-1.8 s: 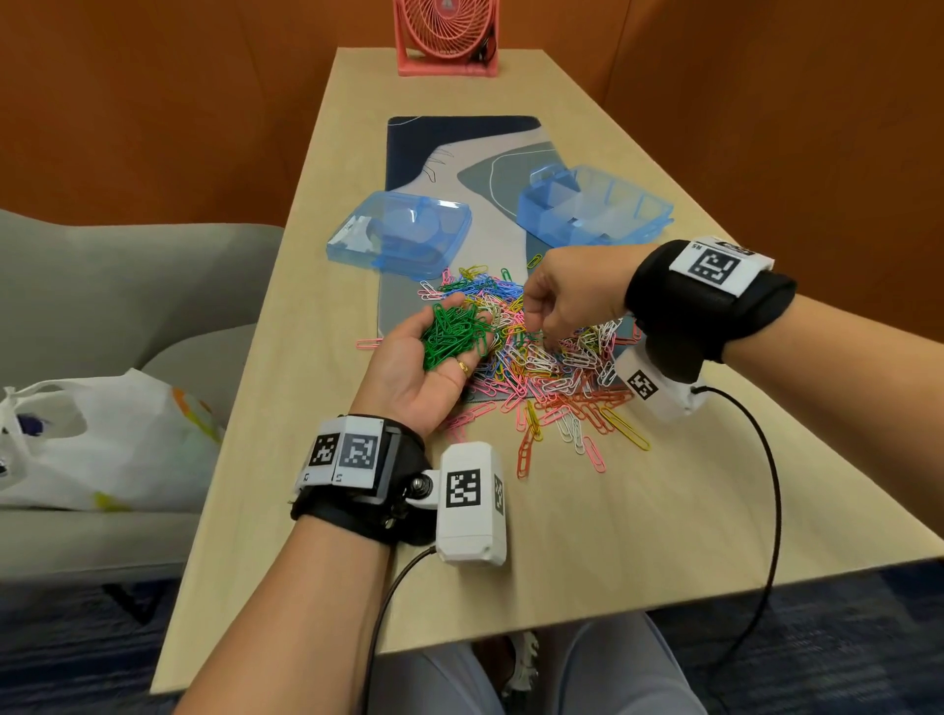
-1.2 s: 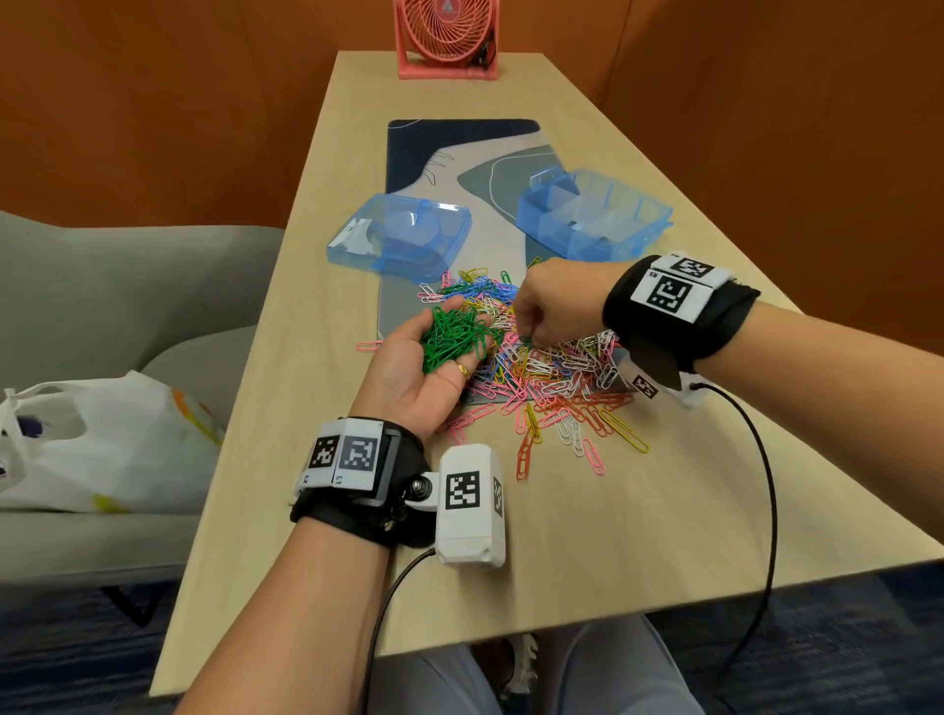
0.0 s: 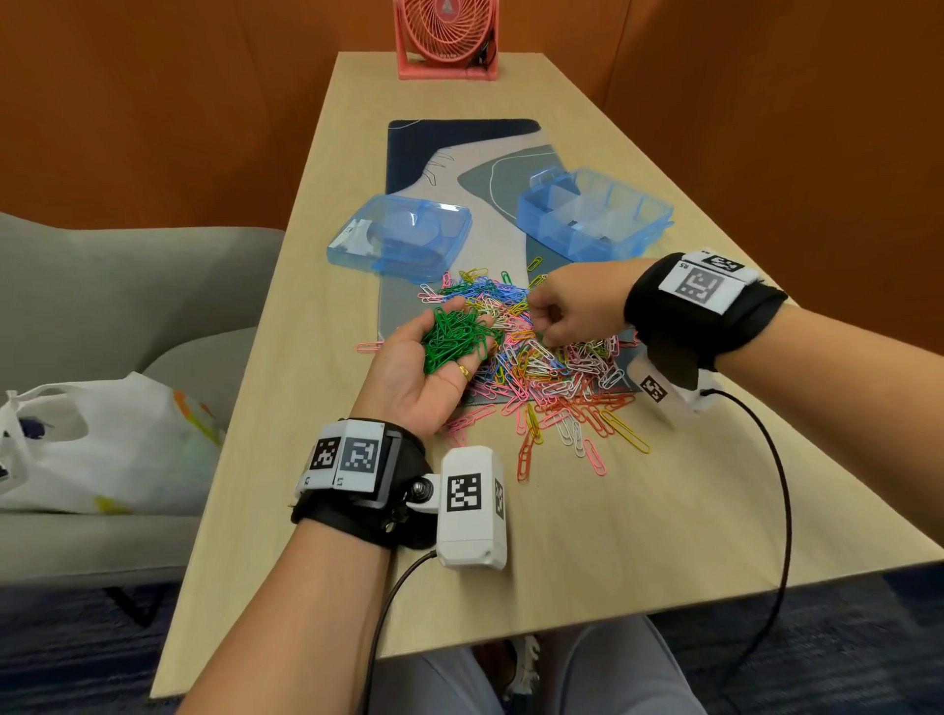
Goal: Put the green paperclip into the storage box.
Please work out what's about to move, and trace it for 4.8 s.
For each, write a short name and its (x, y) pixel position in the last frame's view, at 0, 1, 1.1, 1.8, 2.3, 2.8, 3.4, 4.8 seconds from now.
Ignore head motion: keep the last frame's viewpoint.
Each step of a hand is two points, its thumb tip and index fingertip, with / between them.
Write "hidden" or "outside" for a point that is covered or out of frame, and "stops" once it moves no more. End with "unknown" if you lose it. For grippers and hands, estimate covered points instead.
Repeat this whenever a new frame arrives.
bunch of green paperclips: (456, 336) (458, 339) (458, 338) (460, 337) (466, 339) (440, 332) (454, 336) (417, 323)
left hand: (444, 312)/(469, 304) (446, 311)/(472, 306) (448, 311)/(474, 306) (450, 313)/(474, 307) (453, 315)/(484, 309) (423, 306)/(451, 298) (440, 310)/(466, 303) (402, 300)/(428, 292)
right hand: (545, 337)/(549, 334) (466, 295)/(456, 294) (495, 286)/(483, 289) (567, 330)/(569, 335) (588, 286)/(571, 295) (579, 295)/(558, 309) (577, 290)/(568, 292) (457, 286)/(453, 282)

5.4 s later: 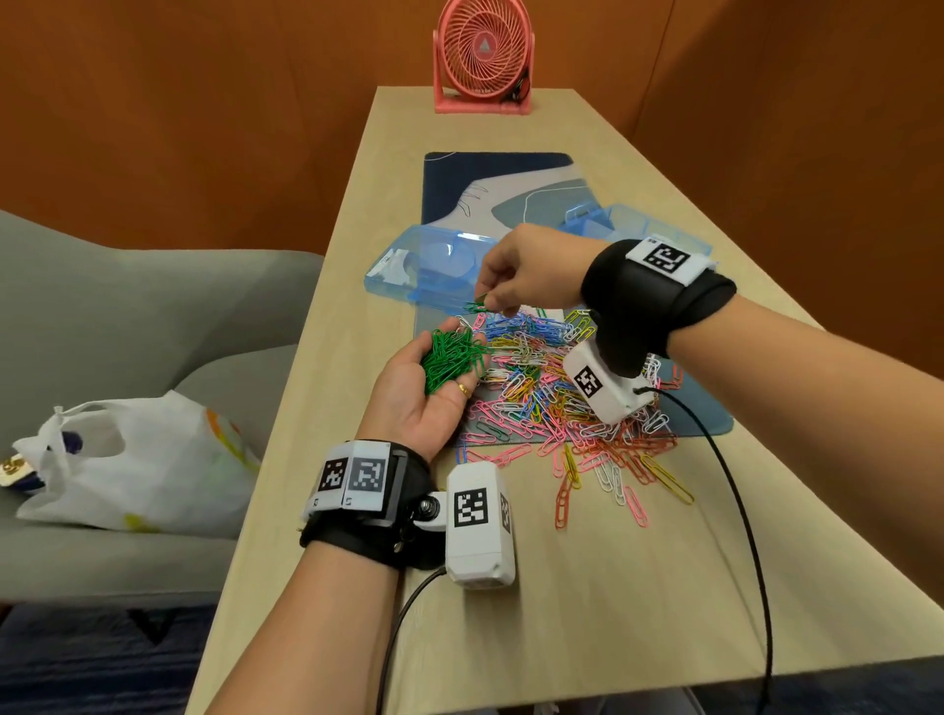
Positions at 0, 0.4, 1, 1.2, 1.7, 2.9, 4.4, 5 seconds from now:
green paperclip: hidden hidden hidden hidden hidden hidden (540, 367) (469, 329)
right hand: (487, 301)/(481, 301) (457, 312)/(441, 312) (554, 358)/(540, 357) (537, 352)/(524, 353) (546, 350)/(532, 353) (530, 344)/(515, 341) (548, 373)/(551, 367) (478, 323)/(476, 323)

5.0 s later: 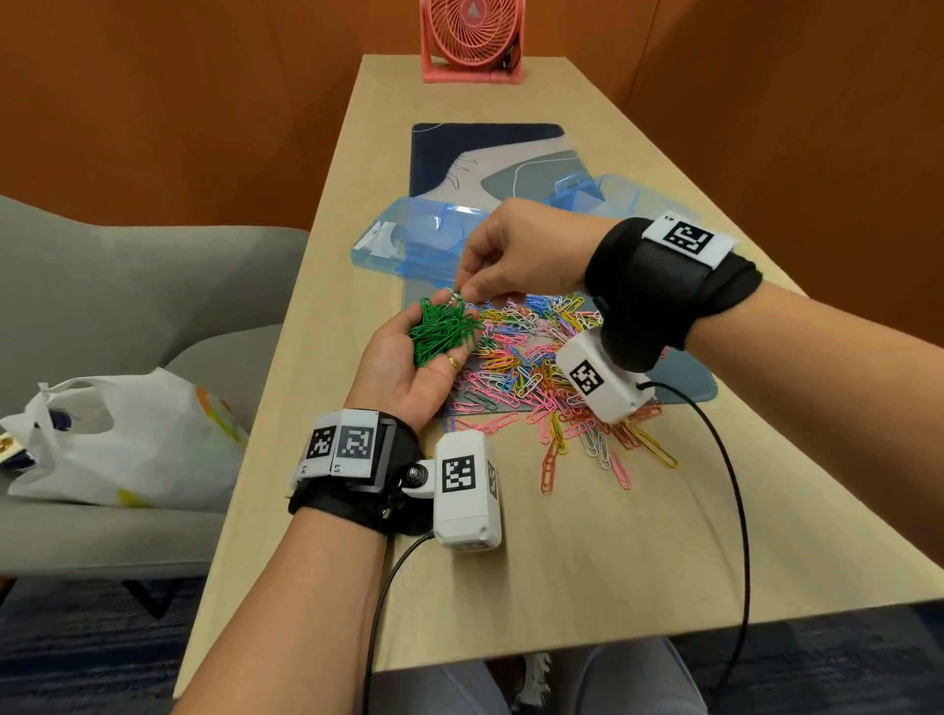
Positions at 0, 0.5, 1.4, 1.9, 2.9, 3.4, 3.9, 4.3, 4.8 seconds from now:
green paperclip: hidden hidden (506, 318) (505, 324) (500, 308) (503, 290) (500, 294) (498, 297) (496, 300)
right hand: (465, 293)/(463, 293) (508, 333)/(486, 332) (521, 303)/(506, 309) (515, 311)/(505, 313) (507, 297)/(503, 302) (510, 287)/(486, 283) (490, 281)/(472, 282) (494, 302)/(474, 283) (512, 300)/(477, 296)

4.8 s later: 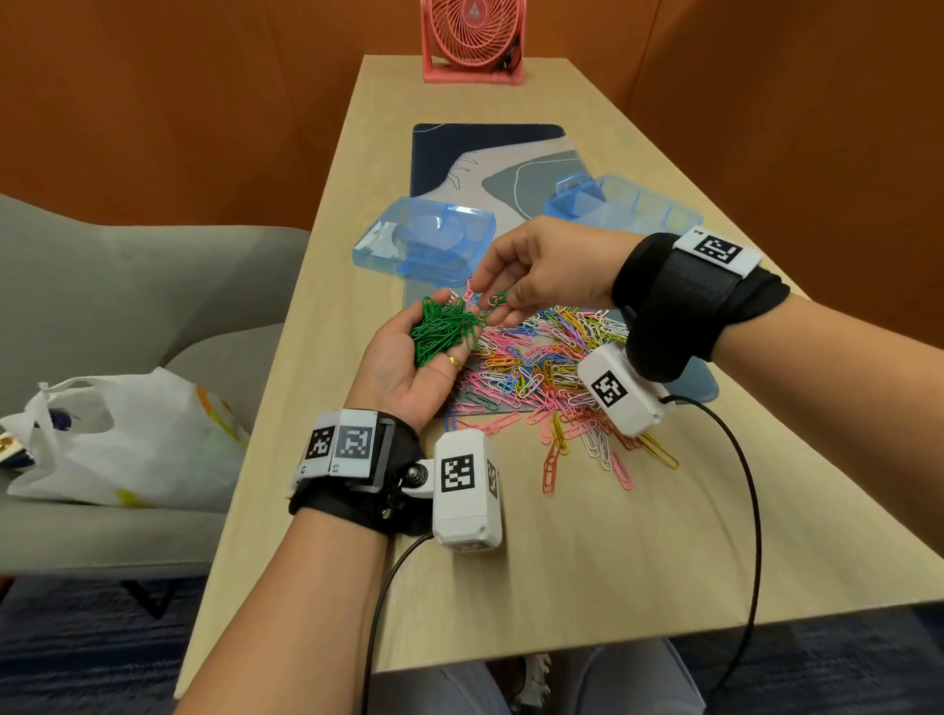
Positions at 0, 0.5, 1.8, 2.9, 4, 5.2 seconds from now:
green paperclip: (497, 301) (492, 300) (496, 301) (499, 309) hidden (535, 282)
left hand: (434, 300)/(452, 294) (432, 301)/(452, 294) (429, 301)/(450, 295) (428, 301)/(450, 295) (430, 302)/(453, 296) (447, 307)/(475, 302)
right hand: (514, 300)/(478, 296) (503, 290)/(489, 296) (496, 293)/(495, 289) (516, 301)/(497, 301) (512, 297)/(516, 297) (551, 279)/(532, 276)

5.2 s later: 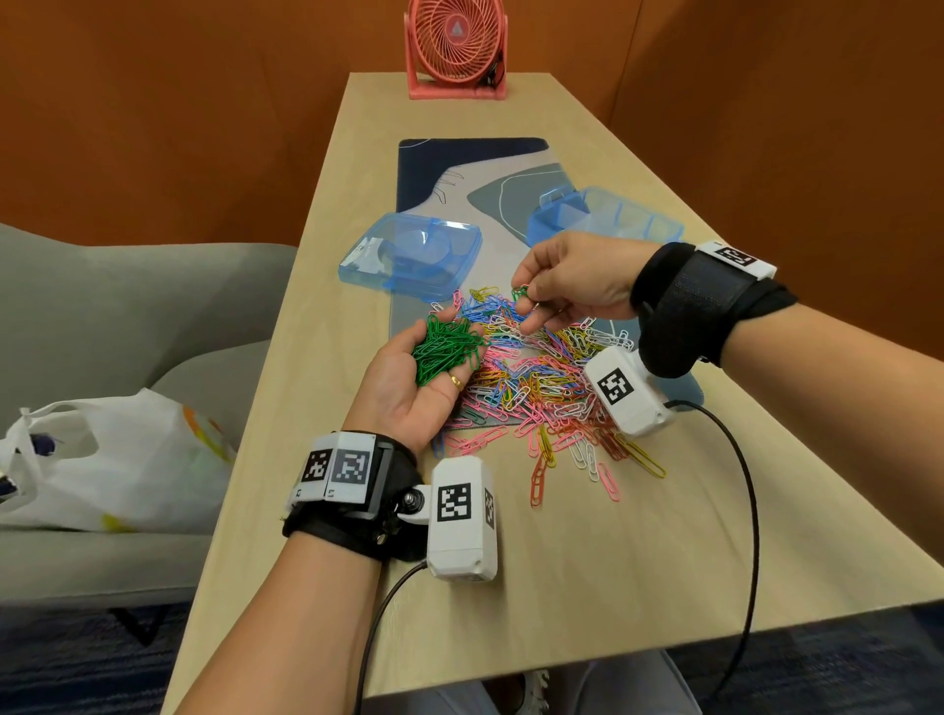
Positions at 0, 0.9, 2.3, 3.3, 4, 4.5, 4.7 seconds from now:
bunch of green paperclips: (444, 348) (439, 343) (433, 353) (429, 352) (432, 343) (482, 329) (478, 325)
pink paperclip: hidden hidden (430, 353) (450, 318) hidden hidden hidden
left hand: (432, 322)/(459, 316) (423, 320)/(450, 313) (439, 322)/(462, 314) (436, 322)/(458, 312) (427, 321)/(448, 311) (457, 317)/(480, 308) (449, 313)/(474, 305)
right hand: (535, 292)/(516, 289) (526, 304)/(509, 309) (447, 318)/(433, 316) (457, 301)/(449, 304) (539, 314)/(525, 312) (613, 264)/(628, 272) (614, 270)/(617, 277)

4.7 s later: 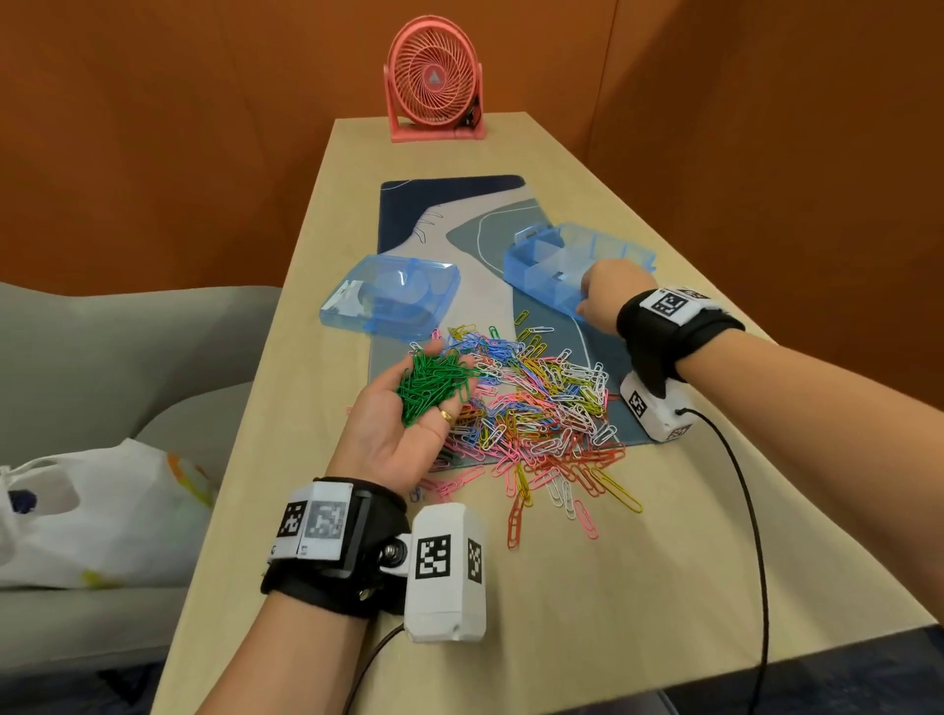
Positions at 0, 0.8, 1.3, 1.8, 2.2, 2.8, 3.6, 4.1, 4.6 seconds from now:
bunch of green paperclips: (431, 383) (309, 501) (397, 608) stops
blue compartment storage box: (577, 268) (476, 450) (467, 458) (450, 431) (447, 401) (411, 406) (473, 456) (483, 457) (476, 450)
left hand: (423, 357)/(446, 348) (351, 372)/(376, 368) (423, 380)/(441, 381) (390, 352)/(412, 354) (383, 406)/(395, 411) (346, 420)/(375, 409) (407, 468)/(419, 439) (419, 462)/(427, 432) (414, 460)/(421, 424)
right hand: (586, 304)/(590, 311) (545, 473)/(583, 488) (521, 480)/(549, 499) (524, 467)/(538, 466) (525, 443)/(529, 447) (545, 358)/(519, 344) (469, 376)/(465, 371) (465, 391)/(497, 391) (472, 380)/(476, 382)

